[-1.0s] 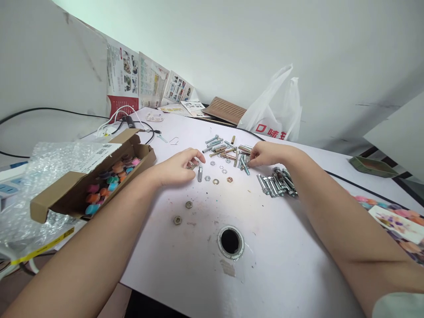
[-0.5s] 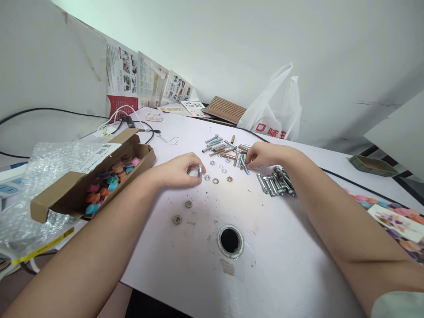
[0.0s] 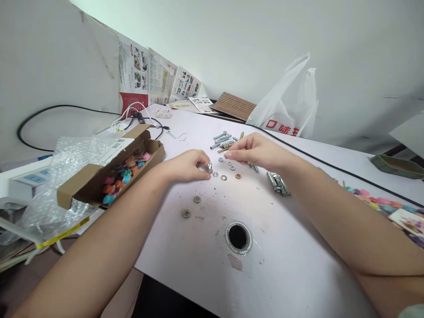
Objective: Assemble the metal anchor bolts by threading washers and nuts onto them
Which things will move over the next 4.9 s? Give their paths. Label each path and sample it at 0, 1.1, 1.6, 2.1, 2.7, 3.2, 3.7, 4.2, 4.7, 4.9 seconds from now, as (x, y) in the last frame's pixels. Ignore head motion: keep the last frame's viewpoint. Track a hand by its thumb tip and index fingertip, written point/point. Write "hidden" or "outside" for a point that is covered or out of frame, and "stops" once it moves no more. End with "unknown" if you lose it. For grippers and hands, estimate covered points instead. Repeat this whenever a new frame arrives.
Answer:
silver hex nut: (215, 174) (215, 174) (215, 174) (215, 174) (214, 173) (209, 166) (209, 165) (214, 169) stops
silver flat washer: (233, 168) (233, 168) (232, 169) (210, 164) (209, 167) hidden hidden hidden hidden hidden
right hand: (226, 156)/(231, 160) (229, 159)/(234, 163) (230, 165)/(232, 167) (205, 161)/(211, 169) (215, 176)/(217, 176) (212, 167)/(201, 166) (207, 182)/(207, 162) (216, 164)/(219, 171) (209, 173)/(208, 156) (212, 173)/(220, 172)

